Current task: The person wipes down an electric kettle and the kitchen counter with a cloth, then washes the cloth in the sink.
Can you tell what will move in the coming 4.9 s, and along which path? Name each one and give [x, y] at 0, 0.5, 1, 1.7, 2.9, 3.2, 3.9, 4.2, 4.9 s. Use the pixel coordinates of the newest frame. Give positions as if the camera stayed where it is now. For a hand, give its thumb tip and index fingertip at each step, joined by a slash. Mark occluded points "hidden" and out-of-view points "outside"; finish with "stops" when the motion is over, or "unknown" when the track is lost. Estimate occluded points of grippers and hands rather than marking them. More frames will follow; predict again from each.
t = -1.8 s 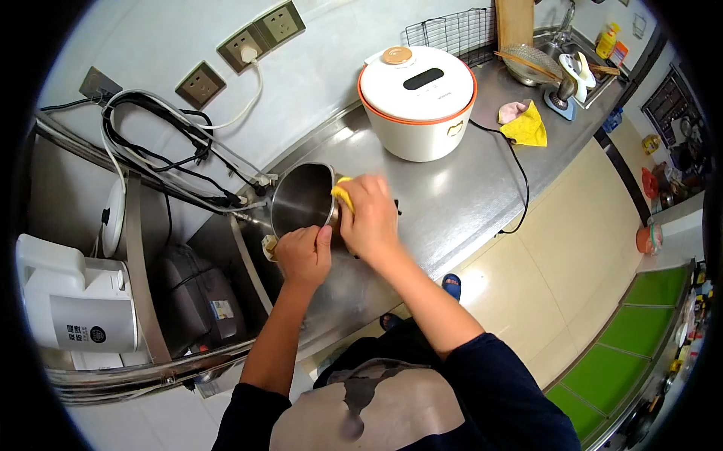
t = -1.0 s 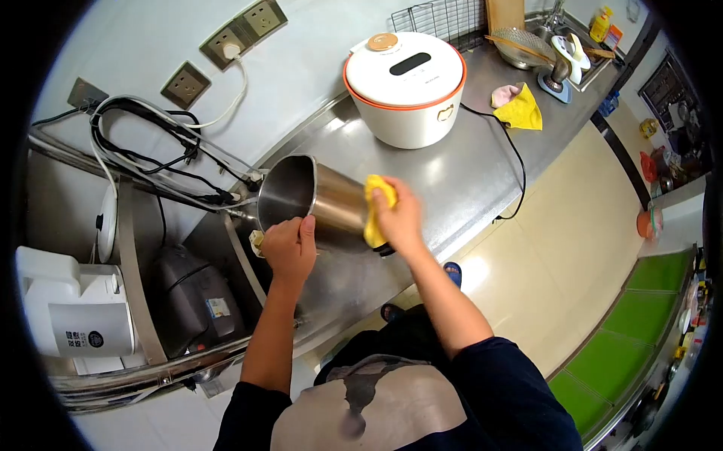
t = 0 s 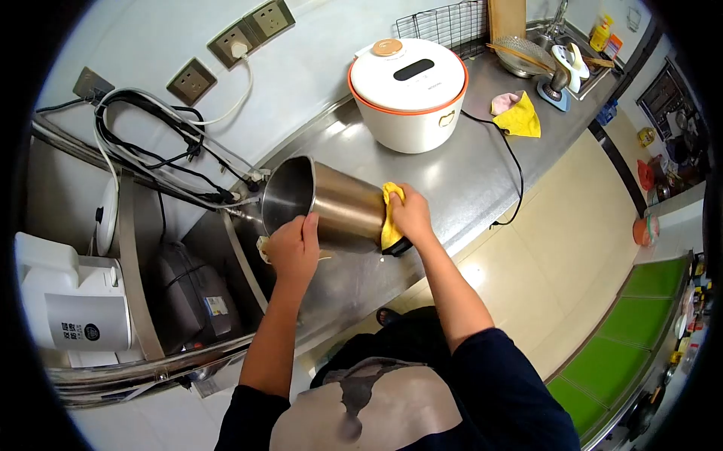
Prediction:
stainless steel kettle with cream handle: [324, 206] [332, 190] [347, 189] [332, 186] [330, 155] [327, 150] [324, 148] [327, 149] [325, 159]
yellow cloth with black backing: [392, 219] [395, 229] [411, 253] [366, 191] [344, 162] [337, 164] [339, 151] [343, 182] [375, 210]
left hand: [312, 215]/[306, 235] [352, 195]/[339, 209] [369, 202]/[361, 188] [344, 240]/[305, 206] [341, 191]/[301, 167] [336, 188]/[302, 164] [328, 185]/[298, 162] [321, 184]/[289, 161] [306, 173]/[295, 169]
right hand: [389, 198]/[393, 193] [402, 210]/[404, 200] [418, 221]/[411, 227] [364, 211]/[367, 180] [348, 186]/[337, 166] [345, 187]/[329, 167] [345, 171]/[329, 153] [354, 199]/[335, 189] [386, 222]/[369, 206]

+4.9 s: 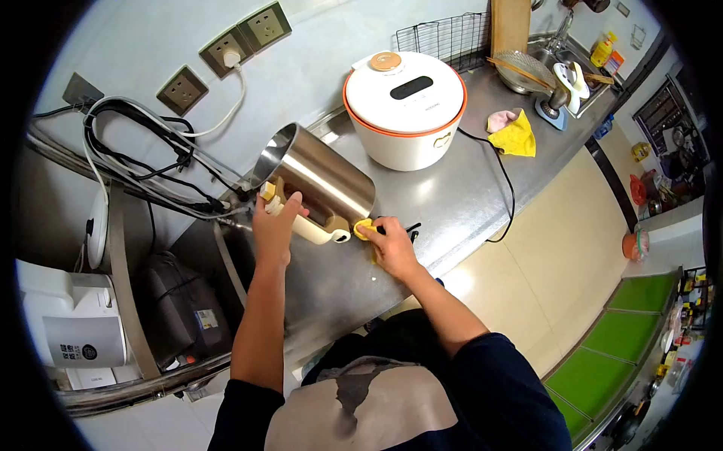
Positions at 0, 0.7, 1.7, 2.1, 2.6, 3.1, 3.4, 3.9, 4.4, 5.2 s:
stainless steel kettle with cream handle: [316, 180] [325, 222] [328, 226] [327, 224] [322, 222] [324, 223] [326, 222] [322, 223] [329, 216] [319, 215]
yellow cloth with black backing: [365, 230] [392, 248] [371, 218] [387, 229] [365, 222] [370, 225] [392, 233] [345, 218] [402, 226] [386, 222]
left hand: [297, 195]/[286, 189] [274, 231]/[278, 232] [364, 263]/[344, 245] [363, 258]/[342, 245] [358, 255]/[337, 246] [359, 255]/[337, 247] [360, 255]/[339, 245] [362, 255]/[340, 248] [367, 246]/[346, 238] [357, 242]/[337, 233]
right hand: [376, 243]/[359, 227] [395, 235]/[388, 215] [381, 234]/[369, 219] [392, 231]/[378, 222] [376, 220]/[362, 220] [365, 220]/[357, 216] [383, 225]/[373, 217] [353, 220]/[346, 218] [403, 221]/[401, 203] [381, 216]/[379, 205]

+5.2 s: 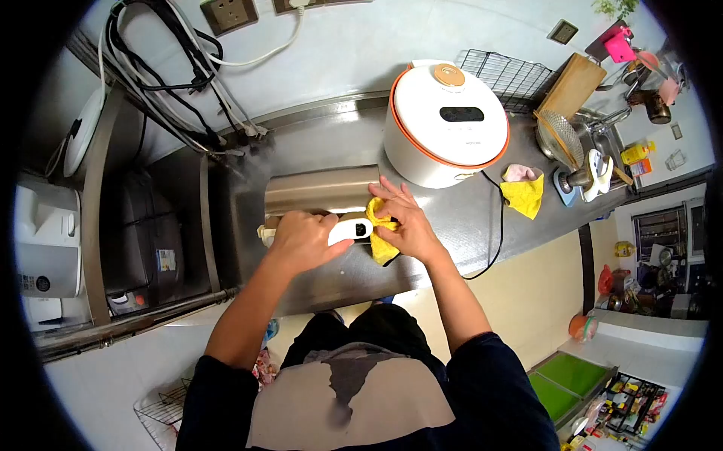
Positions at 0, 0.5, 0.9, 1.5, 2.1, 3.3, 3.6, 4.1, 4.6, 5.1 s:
stainless steel kettle with cream handle: [321, 201] [325, 200] [331, 200] [326, 194] [330, 198] [335, 206] [328, 229] [330, 235] [330, 239] [330, 232]
yellow cloth with black backing: [383, 233] [381, 228] [384, 253] [378, 226] [372, 234] [384, 218] [389, 236] [394, 237] [381, 253] [364, 249]
left hand: [349, 243]/[331, 225] [353, 242]/[337, 225] [356, 238]/[336, 225] [349, 235]/[333, 218] [361, 231]/[340, 220] [369, 241]/[349, 234] [367, 276]/[352, 255] [366, 286]/[352, 266] [367, 293]/[357, 268] [361, 292]/[353, 268]
right hand: [380, 225]/[383, 214] [377, 203]/[379, 192] [386, 248]/[390, 237] [371, 206]/[369, 195] [378, 222]/[384, 211] [383, 199]/[384, 189] [368, 188]/[369, 179] [399, 238]/[403, 233] [382, 229]/[392, 220] [392, 224]/[392, 219]

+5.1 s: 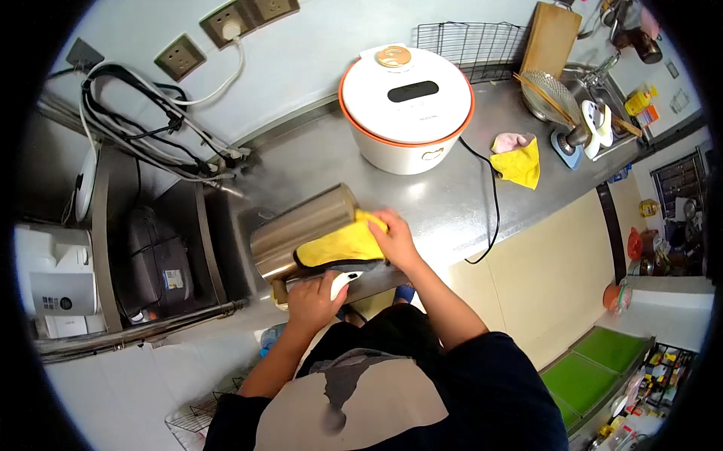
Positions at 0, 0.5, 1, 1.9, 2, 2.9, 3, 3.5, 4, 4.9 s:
stainless steel kettle with cream handle: [306, 233] [315, 236] [307, 235] [303, 235] [301, 233] [293, 237] [295, 237] [292, 242] [283, 232] [261, 195]
yellow cloth with black backing: [342, 246] [391, 229] [395, 211] [375, 227] [383, 232] [345, 210] [354, 218] [361, 253] [347, 252] [434, 272]
left hand: [345, 289]/[333, 266] [340, 291]/[321, 250] [341, 287]/[327, 243] [338, 283]/[327, 239] [338, 282]/[326, 238] [340, 282]/[331, 246] [341, 281]/[330, 248] [326, 299]/[312, 263] [277, 290]/[269, 272] [288, 212]/[293, 206]
right hand: [365, 217]/[367, 212] [391, 217]/[392, 212] [359, 217]/[362, 208] [362, 229]/[358, 216] [362, 243]/[357, 229] [340, 249]/[328, 240] [356, 252]/[343, 245] [349, 267]/[348, 247] [342, 246]/[344, 228] [453, 258]/[456, 245]

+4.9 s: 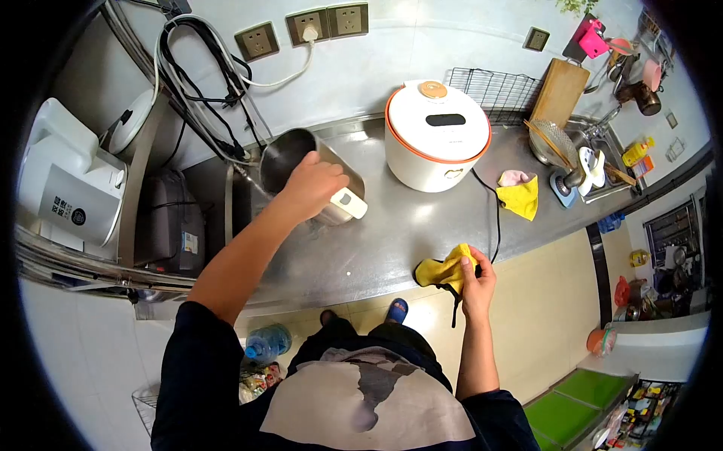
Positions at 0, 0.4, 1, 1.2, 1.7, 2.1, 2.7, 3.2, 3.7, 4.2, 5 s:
stainless steel kettle with cream handle: [310, 176] [324, 166] [326, 167] [324, 167] [267, 169] [236, 176] [235, 190] [248, 185] [286, 153] [318, 161] [331, 173]
yellow cloth with black backing: [445, 269] [436, 259] [424, 243] [408, 238] [388, 212] [314, 234] [306, 233] [322, 150] [400, 211] [298, 292] [379, 288]
left hand: [331, 194]/[337, 190] [348, 196]/[350, 197] [352, 225]/[334, 206] [367, 207]/[355, 198] [263, 226]/[256, 219] [234, 233]/[228, 226] [231, 252]/[224, 246] [240, 247]/[233, 241] [275, 200]/[271, 194] [311, 207]/[307, 200] [339, 301]/[332, 283]
right hand: [463, 258]/[466, 248] [451, 249]/[453, 239] [439, 225]/[439, 218] [419, 217]/[424, 206] [374, 227]/[390, 212] [316, 256]/[314, 238] [289, 250]/[283, 237] [318, 169]/[321, 156] [393, 228]/[393, 214] [296, 302]/[291, 292] [381, 303]/[384, 287]

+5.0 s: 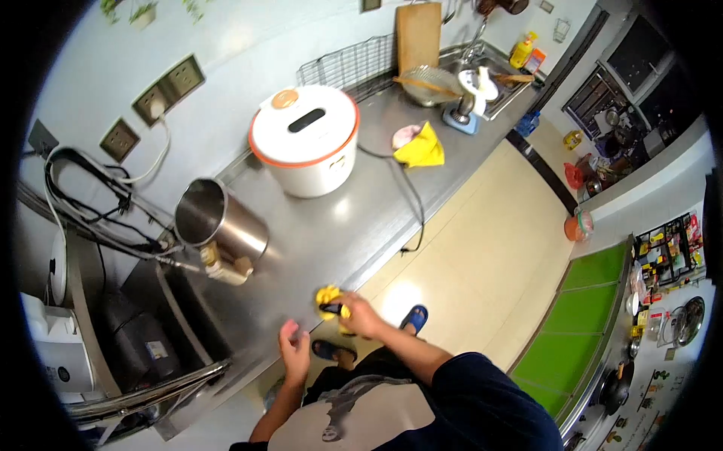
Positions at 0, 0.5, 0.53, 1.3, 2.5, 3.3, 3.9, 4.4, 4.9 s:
yellow cloth with black backing: [331, 302] [517, 233] [525, 231] [537, 135] [472, 80] stops
left hand: [304, 332]/[289, 319] [478, 246]/[473, 239] [490, 241]/[485, 236] [533, 127]/[536, 131] [465, 74]/[463, 78] [472, 77]/[465, 78] [471, 75]/[465, 77] [465, 75]/[465, 79] [470, 82]/[470, 83]
right hand: [340, 314]/[334, 299] [519, 230]/[513, 222] [528, 227]/[522, 220] [540, 130]/[538, 133] [482, 55]/[480, 55] [474, 48]/[474, 48] [483, 47]/[481, 46] [474, 76]/[470, 77] [470, 76]/[468, 79]

